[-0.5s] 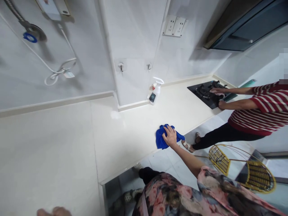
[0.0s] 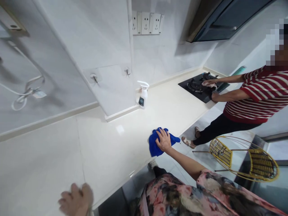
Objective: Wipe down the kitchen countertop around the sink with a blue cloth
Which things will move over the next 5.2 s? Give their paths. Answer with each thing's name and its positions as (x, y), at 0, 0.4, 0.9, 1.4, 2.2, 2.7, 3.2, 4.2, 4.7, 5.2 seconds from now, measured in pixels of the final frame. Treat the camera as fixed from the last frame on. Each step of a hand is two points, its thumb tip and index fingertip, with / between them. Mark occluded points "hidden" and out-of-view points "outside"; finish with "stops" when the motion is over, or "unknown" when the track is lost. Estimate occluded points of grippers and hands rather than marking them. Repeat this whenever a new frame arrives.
blue cloth: (160, 142) (168, 128) (169, 103) (157, 103) (149, 141) (150, 149) (135, 140) (98, 121) (100, 130) (108, 149)
left hand: (84, 184)/(77, 185) (107, 149)/(96, 149) (106, 151)/(94, 149) (104, 151)/(94, 150) (108, 153)/(99, 151) (60, 177)/(50, 176) (54, 178)/(39, 178) (57, 178)/(38, 176) (55, 178)/(41, 179) (51, 179)/(39, 180)
right hand: (157, 138)/(156, 132) (163, 124)/(160, 118) (166, 100)/(169, 97) (152, 102)/(150, 98) (143, 140)/(140, 132) (145, 147)/(142, 138) (131, 138)/(129, 129) (94, 120)/(95, 112) (96, 130)/(96, 121) (109, 148)/(105, 138)

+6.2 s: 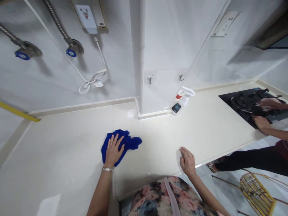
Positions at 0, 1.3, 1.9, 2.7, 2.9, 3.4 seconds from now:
blue cloth: (118, 146) (126, 111) (136, 137) (113, 155) (77, 171) (66, 181)
left hand: (123, 144)/(123, 137) (132, 105)/(132, 103) (145, 136)/(141, 128) (122, 154)/(120, 144) (85, 166)/(82, 157) (80, 168)/(67, 167)

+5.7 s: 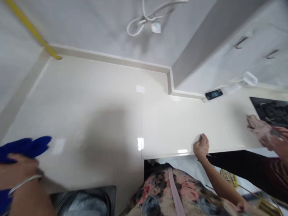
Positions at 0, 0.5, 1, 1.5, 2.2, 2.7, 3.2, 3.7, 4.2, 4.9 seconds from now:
blue cloth: hidden hidden hidden (170, 133) (171, 134) (177, 139) (178, 143) (211, 109) (186, 127) (182, 127)
right hand: (197, 141)/(200, 134) (195, 141)/(199, 131) (195, 139)/(198, 130) (194, 140)/(198, 132) (173, 125)/(174, 122) (187, 129)/(181, 124) (179, 141)/(177, 133) (223, 119)/(218, 111) (199, 140)/(193, 137) (196, 117)/(195, 112)

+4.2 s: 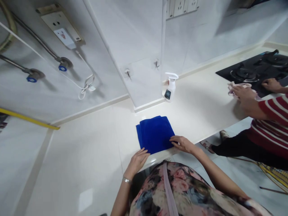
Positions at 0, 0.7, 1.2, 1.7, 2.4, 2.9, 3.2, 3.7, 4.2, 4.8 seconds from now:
blue cloth: (156, 134) (157, 135) (158, 135) (155, 137) (154, 135) (176, 137) (172, 127) (146, 121) (157, 140) (136, 133)
left hand: (147, 155)/(149, 153) (142, 140)/(141, 136) (143, 141)/(142, 139) (141, 152)/(142, 150) (134, 126)/(135, 126) (106, 142)/(100, 142) (102, 147)/(95, 147) stops
right hand: (172, 141)/(168, 140) (166, 120)/(164, 116) (166, 118)/(164, 118) (161, 118)/(159, 116) (160, 120)/(158, 114) (172, 137)/(170, 129) (167, 125)/(167, 117) (140, 122)/(141, 114) (153, 142)/(146, 135) (133, 137)/(126, 131)

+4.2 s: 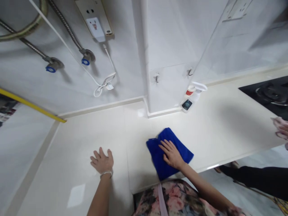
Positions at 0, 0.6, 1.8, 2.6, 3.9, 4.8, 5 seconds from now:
blue cloth: (169, 153) (146, 140) (133, 153) (192, 138) (167, 149) (169, 150) (170, 149)
right hand: (164, 154)/(158, 145) (142, 144)/(136, 136) (127, 159)/(121, 148) (186, 134)/(190, 127) (191, 157)/(188, 148) (192, 157)/(187, 153) (197, 160)/(191, 158)

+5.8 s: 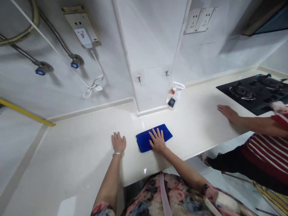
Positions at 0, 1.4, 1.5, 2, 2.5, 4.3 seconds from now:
blue cloth: (154, 138) (140, 131) (148, 127) (204, 137) (165, 150) (156, 141)
left hand: (125, 135)/(119, 132) (122, 137)/(117, 133) (122, 137)/(117, 133) (122, 135)/(117, 131) (124, 136)/(118, 129) (132, 134)/(132, 129)
right hand: (149, 141)/(148, 132) (137, 134)/(134, 127) (145, 130)/(143, 123) (197, 134)/(200, 129) (162, 153)/(159, 142) (157, 129)/(156, 132)

